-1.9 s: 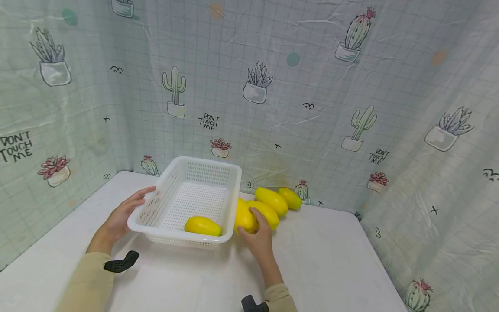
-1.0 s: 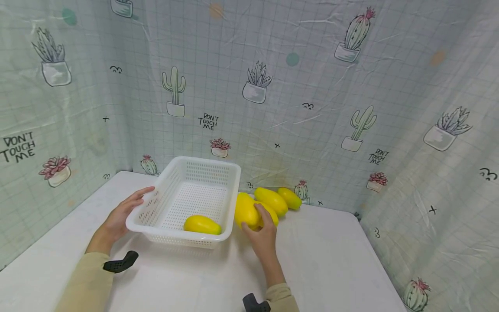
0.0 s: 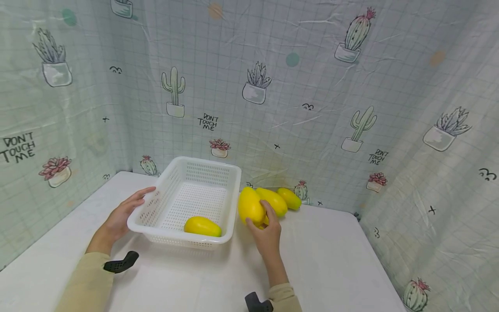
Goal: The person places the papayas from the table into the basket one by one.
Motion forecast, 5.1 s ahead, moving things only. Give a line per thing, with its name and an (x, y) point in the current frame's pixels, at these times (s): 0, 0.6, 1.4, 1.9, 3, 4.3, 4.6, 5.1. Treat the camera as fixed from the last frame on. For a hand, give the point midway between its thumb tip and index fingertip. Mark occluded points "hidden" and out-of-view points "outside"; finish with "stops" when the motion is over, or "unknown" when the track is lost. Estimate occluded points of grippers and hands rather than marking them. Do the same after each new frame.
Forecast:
yellow papaya: (251, 206) (249, 206) (247, 204) (244, 203) (233, 203) (225, 203) (214, 206) (208, 190)
right hand: (253, 209) (252, 208) (250, 206) (247, 204) (237, 203) (230, 203) (229, 204) (236, 204)

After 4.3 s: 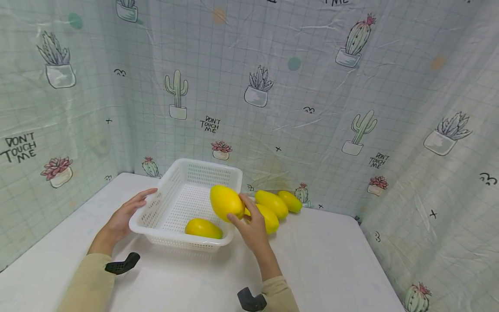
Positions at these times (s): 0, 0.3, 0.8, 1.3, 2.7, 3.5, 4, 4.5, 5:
yellow papaya: (227, 204) (216, 207) (211, 190) stops
right hand: (232, 204) (231, 205) (237, 206) (239, 207) (253, 208) (263, 210) (267, 211) (270, 215) (270, 218)

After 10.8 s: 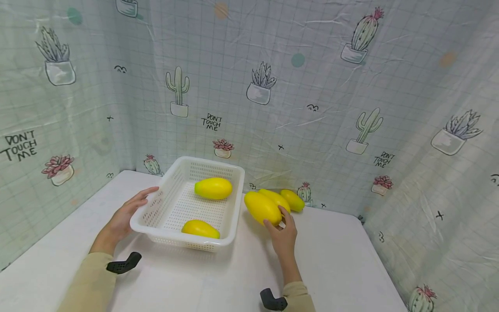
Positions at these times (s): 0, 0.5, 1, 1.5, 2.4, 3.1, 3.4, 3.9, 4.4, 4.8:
long yellow papaya: (263, 209) (263, 207) (263, 206) (263, 204) (263, 202) (259, 200) (257, 198) (253, 198) (250, 198) (247, 198)

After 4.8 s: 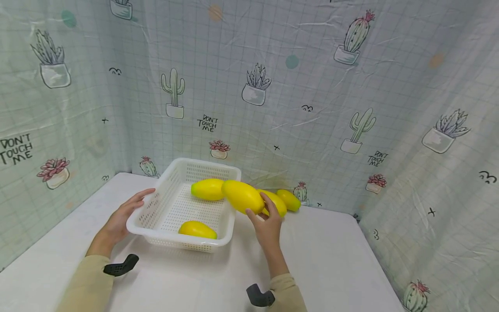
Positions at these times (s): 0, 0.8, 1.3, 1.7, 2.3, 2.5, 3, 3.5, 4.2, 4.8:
long yellow papaya: (243, 198) (239, 197) (238, 197) (238, 197) (237, 195) (236, 195) (232, 197) (194, 210) stops

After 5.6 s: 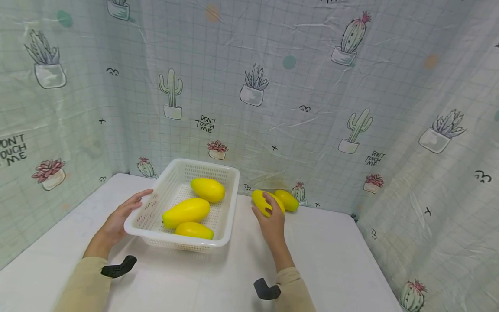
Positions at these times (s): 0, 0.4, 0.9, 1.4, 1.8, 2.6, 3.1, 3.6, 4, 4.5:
right hand: (256, 200) (259, 201) (264, 202) (265, 203) (268, 203) (273, 206) (275, 207) stops

